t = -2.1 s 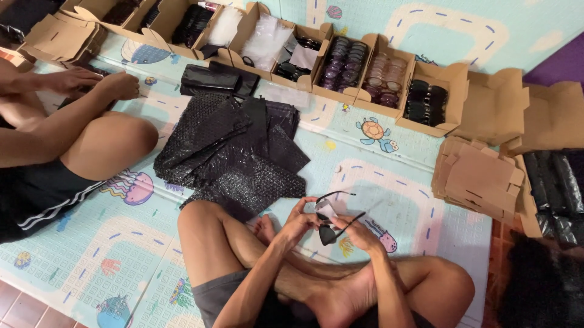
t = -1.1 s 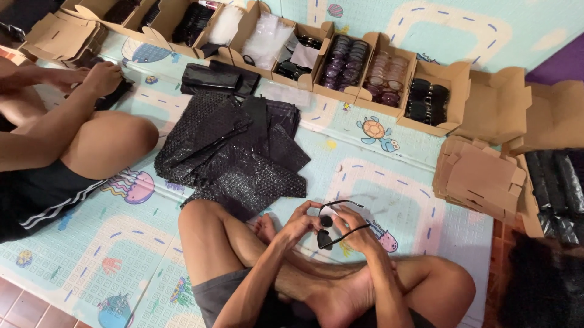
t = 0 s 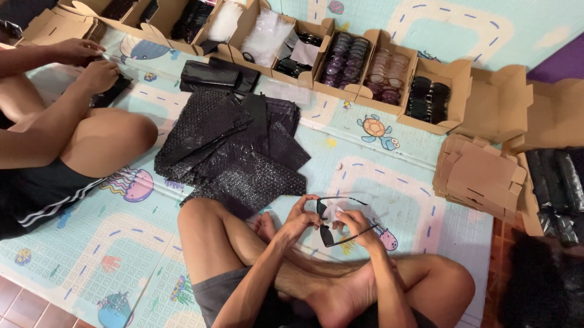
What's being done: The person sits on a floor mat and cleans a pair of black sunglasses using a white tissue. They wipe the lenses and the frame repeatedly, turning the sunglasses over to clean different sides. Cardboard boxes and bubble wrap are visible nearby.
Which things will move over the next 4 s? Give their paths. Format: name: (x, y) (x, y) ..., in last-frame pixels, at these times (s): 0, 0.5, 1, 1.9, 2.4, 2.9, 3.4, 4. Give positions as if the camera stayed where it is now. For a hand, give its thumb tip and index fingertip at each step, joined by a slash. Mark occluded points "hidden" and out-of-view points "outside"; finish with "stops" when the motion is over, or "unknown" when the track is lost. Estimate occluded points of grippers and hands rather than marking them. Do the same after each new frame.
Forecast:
white tissue: (333, 213) (333, 219) (336, 212) (334, 211) (332, 216) (331, 209) (331, 209) (348, 203)
right hand: (334, 213)/(336, 229) (334, 213)/(337, 229) (340, 211)/(338, 226) (333, 212)/(336, 232) (334, 213)/(337, 232) (334, 214)/(336, 233) (331, 213)/(333, 230) (351, 202)/(355, 186)

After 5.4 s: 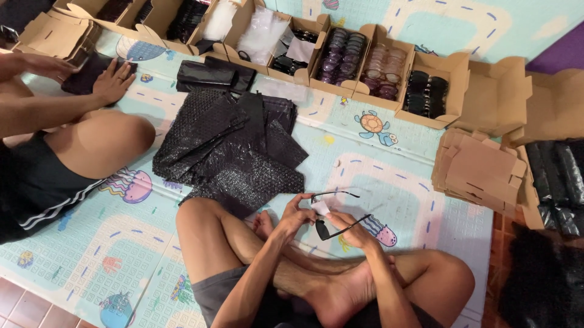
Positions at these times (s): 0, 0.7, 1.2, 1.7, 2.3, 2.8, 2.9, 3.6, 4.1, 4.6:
black sunglasses: (320, 217) (324, 218) (326, 235) (328, 237) (328, 230) (329, 229) (331, 231) (327, 224) (328, 229) (329, 229)
white tissue: (322, 208) (357, 195) (330, 217) (330, 216) (332, 211) (332, 212) (335, 211) (340, 210) (340, 213) (343, 209)
left hand: (314, 217)/(314, 197) (318, 219)/(313, 194) (323, 234)/(331, 203) (325, 234)/(329, 205) (323, 230)/(326, 200) (323, 231)/(327, 198) (325, 233)/(330, 199) (321, 225)/(321, 192) (324, 234)/(327, 197) (323, 232)/(327, 195)
right hand: (326, 215)/(316, 214) (372, 192)/(363, 192) (340, 218)/(335, 204) (333, 214)/(334, 212) (333, 215)/(332, 211) (328, 222)/(332, 211) (332, 214)/(339, 213) (330, 214)/(344, 220) (320, 219)/(337, 221) (328, 208)/(339, 214)

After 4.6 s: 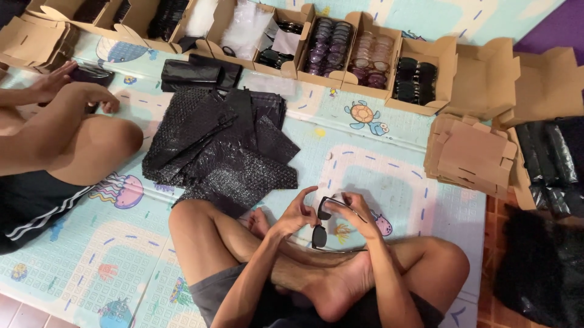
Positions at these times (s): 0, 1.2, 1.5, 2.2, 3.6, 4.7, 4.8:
black sunglasses: (322, 222) (320, 227) (319, 223) (315, 199) (309, 195) stops
white tissue: (335, 202) (331, 208) (334, 204) (336, 187) (314, 198) stops
left hand: (317, 226)/(318, 189) (319, 230)/(320, 191) (317, 227)/(317, 190) (313, 202)/(300, 176) (301, 196)/(287, 177) stops
right hand: (320, 202)/(331, 207) (318, 221)/(331, 220) (325, 212)/(339, 210) (364, 187)/(345, 180) (322, 208)/(312, 207) (327, 200)/(312, 203) (322, 205)/(310, 201)

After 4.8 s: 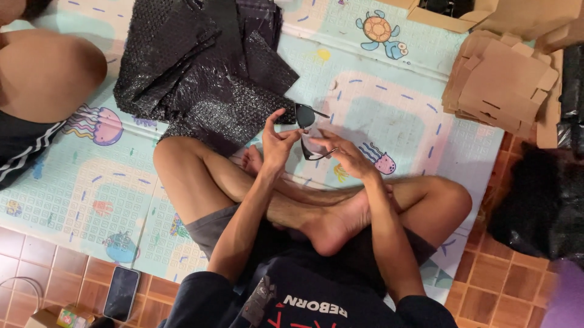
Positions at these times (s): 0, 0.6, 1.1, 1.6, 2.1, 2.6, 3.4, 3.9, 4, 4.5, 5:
black sunglasses: (307, 131) (310, 132) (311, 134) (316, 139) (313, 137) (315, 141) (321, 135) (326, 128) (325, 130) (323, 133) (323, 138)
white tissue: (315, 140) (337, 138) (327, 144) (322, 148) (325, 140) (320, 149) (324, 141) (333, 132) (331, 133) (331, 135) (329, 140)
left hand: (301, 132)/(283, 109) (306, 133)/(285, 109) (307, 133)/(289, 110) (313, 140)/(295, 117) (311, 139)/(294, 115) (310, 143)/(297, 119) (314, 126)/(317, 126) (319, 141)/(321, 140) (320, 142)/(320, 140) (315, 144)/(312, 136) (321, 141)/(318, 135)
right hand: (325, 144)/(311, 139) (329, 135)/(330, 131) (317, 143)/(321, 129) (313, 144)/(319, 142) (330, 139)/(329, 124) (314, 148)/(321, 144) (323, 149)/(327, 151) (329, 138)/(330, 139) (327, 140)/(329, 143) (323, 141)/(327, 145) (326, 145)/(332, 148)

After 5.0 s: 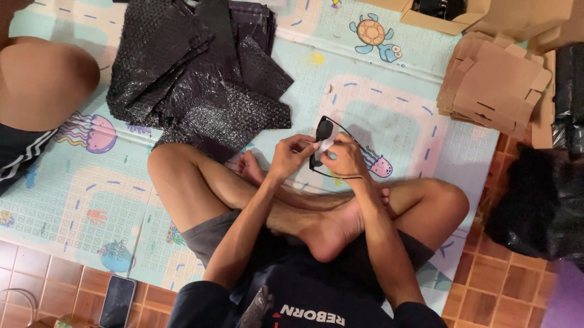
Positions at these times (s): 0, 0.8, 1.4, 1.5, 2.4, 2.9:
white tissue: (326, 145) (329, 136) (319, 148) (318, 149) (333, 134) (350, 125)
right hand: (323, 151)/(330, 154) (332, 142)/(331, 133) (329, 150)/(321, 147) (327, 150)/(320, 148) (343, 141)/(337, 133) (351, 132)/(353, 121)

